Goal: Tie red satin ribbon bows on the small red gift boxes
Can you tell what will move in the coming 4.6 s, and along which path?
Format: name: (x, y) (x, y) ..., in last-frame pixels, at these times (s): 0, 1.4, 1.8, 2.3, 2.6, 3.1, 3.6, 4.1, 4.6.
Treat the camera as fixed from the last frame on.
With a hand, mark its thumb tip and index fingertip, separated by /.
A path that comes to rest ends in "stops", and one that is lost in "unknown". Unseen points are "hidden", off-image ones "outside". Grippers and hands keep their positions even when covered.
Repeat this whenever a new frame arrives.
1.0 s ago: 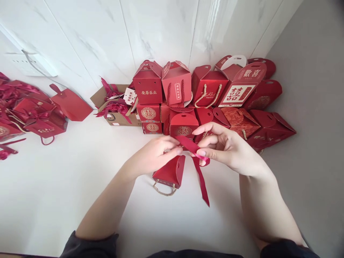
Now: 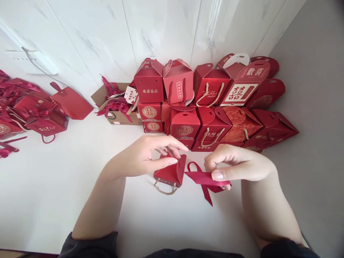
red satin ribbon: (204, 179) (195, 175) (185, 166) (182, 168) (181, 170) (181, 170) (180, 165) (176, 162) (175, 164)
left hand: (177, 161)/(186, 156) (175, 158)/(175, 164) (169, 150)/(166, 145) (157, 159)/(164, 151) (158, 161)/(162, 159) (160, 155)/(158, 162) (122, 138)/(121, 137) (164, 161)/(153, 160) (164, 165)/(152, 166)
right hand: (209, 177)/(222, 185) (189, 161)/(195, 166) (177, 148)/(181, 147) (176, 161)/(170, 165) (173, 159)/(166, 163) (170, 157)/(165, 162) (191, 156)/(194, 160) (183, 162)/(183, 157) (186, 165)/(186, 164)

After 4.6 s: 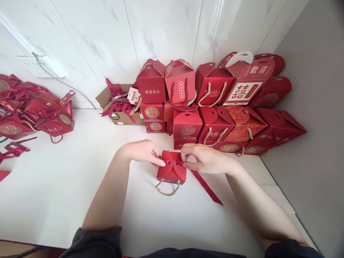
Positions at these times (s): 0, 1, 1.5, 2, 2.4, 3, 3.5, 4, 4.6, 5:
small red gift box with rope handle: (172, 168) (179, 170) (179, 169) (178, 170) (177, 168) (178, 156) (180, 166) stops
red satin ribbon: (177, 163) (182, 163) (186, 166) (185, 168) (184, 161) (181, 147) (185, 146) (187, 132) (184, 125) (185, 125)
left hand: (166, 165)/(155, 165) (171, 167)/(162, 163) (157, 156)/(155, 154) (172, 166)/(160, 165) (167, 155)/(162, 160) (157, 146)/(150, 154) (158, 131)/(160, 143) (168, 124)/(170, 110) (187, 106)/(183, 102) (194, 103)/(183, 102)
right hand: (188, 164)/(188, 164) (195, 153)/(184, 158) (245, 211)/(221, 199) (196, 162)/(199, 175) (195, 163)/(195, 170) (202, 143)/(207, 151) (193, 126)/(204, 129) (191, 114)/(200, 94) (190, 109)/(203, 92) (202, 98)/(197, 95)

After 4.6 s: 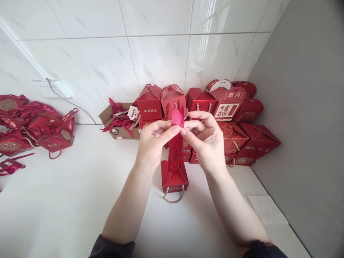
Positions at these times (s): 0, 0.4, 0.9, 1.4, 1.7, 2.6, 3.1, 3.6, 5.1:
small red gift box with rope handle: (175, 176) (175, 176) (176, 178) (181, 177) (181, 177) (180, 174) (180, 174) (180, 174) (183, 176)
red satin ribbon: (176, 142) (177, 142) (180, 144) (179, 149) (181, 150) (179, 149) (179, 150) (186, 154) (183, 151)
left hand: (178, 127)/(176, 124) (183, 125)/(176, 123) (183, 173)/(187, 152) (187, 171)/(186, 165) (187, 174)/(187, 161) (177, 137)/(181, 135) (182, 141)/(181, 141) (189, 148)/(188, 150) (187, 183)/(186, 165)
right hand: (181, 129)/(190, 116) (189, 122)/(185, 119) (187, 123)/(188, 126) (181, 135)/(183, 135) (186, 135)/(188, 133) (186, 142)/(188, 138) (192, 135)/(189, 137) (193, 133)/(192, 143) (185, 139)/(190, 145)

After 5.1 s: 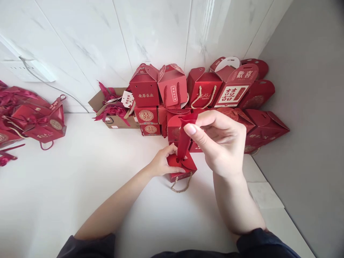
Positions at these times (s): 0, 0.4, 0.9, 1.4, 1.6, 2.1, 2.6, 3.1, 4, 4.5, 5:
small red gift box with rope handle: (182, 166) (183, 167) (185, 167) (185, 167) (185, 168) (185, 168) (181, 169) (186, 168) (190, 175) stops
red satin ribbon: (183, 141) (185, 136) (188, 135) (182, 137) (183, 138) (187, 137) (197, 129) (195, 131) (187, 149) (187, 158) (200, 161)
left hand: (186, 173)/(185, 154) (185, 168)/(181, 158) (187, 171)/(186, 167) (187, 172)/(186, 155) (188, 173)/(188, 163) (187, 174)/(188, 168) (185, 165)/(183, 163) (188, 167)/(186, 165) (193, 172)/(192, 171) (193, 171)/(191, 172) (192, 166)/(194, 170)
right hand: (186, 127)/(192, 133) (185, 120)/(191, 128) (190, 117)/(195, 125) (180, 128)/(184, 134) (181, 126)/(185, 133) (187, 126)/(193, 133) (204, 113)/(209, 122) (200, 114)/(204, 121) (190, 144)/(194, 153) (190, 154)/(190, 145) (217, 153)/(223, 146)

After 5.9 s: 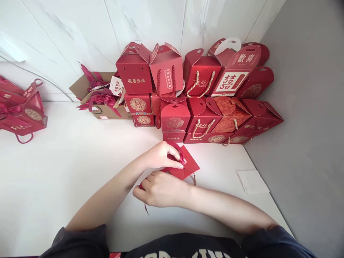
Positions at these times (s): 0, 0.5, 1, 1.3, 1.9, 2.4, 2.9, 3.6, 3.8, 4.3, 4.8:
small red gift box with rope handle: (183, 164) (179, 168) (181, 168) (180, 169) (179, 169) (177, 169) (177, 169) (174, 170) stops
red satin ribbon: (177, 155) (171, 162) (179, 155) (178, 155) (175, 156) (173, 157) (173, 171) (173, 175) stops
left hand: (184, 168)/(184, 166) (184, 163)/(182, 166) (181, 163)/(178, 169) (179, 164)/(178, 168) (178, 166)/(174, 165) (174, 163)/(172, 170) (172, 164)/(176, 169) (172, 166)/(175, 170) (173, 167)/(177, 171) (171, 167)/(177, 172) (176, 170)/(174, 172)
right hand: (146, 190)/(144, 194) (181, 151)/(187, 157) (182, 156)/(184, 162) (182, 155)/(179, 154) (180, 150)/(178, 149) (179, 155)/(176, 148) (212, 236)/(202, 236) (176, 174)/(185, 186) (182, 174)/(195, 186) (180, 169)/(181, 169) (181, 168)/(178, 166)

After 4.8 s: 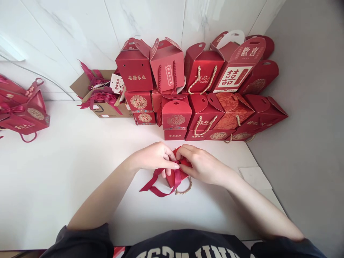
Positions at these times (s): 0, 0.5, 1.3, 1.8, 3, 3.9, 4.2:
red satin ribbon: (176, 171) (174, 162) (174, 160) (175, 163) (176, 161) (174, 162) (171, 161)
left hand: (177, 167)/(176, 169) (173, 161)/(173, 164) (171, 158)/(170, 163) (171, 161)/(170, 165) (170, 158)/(171, 162) stops
right hand: (183, 164)/(180, 163) (186, 157)/(181, 158) (178, 160)/(176, 161) (180, 160)/(177, 162) (178, 160)/(177, 162) (181, 159)/(178, 162) (183, 155)/(180, 157)

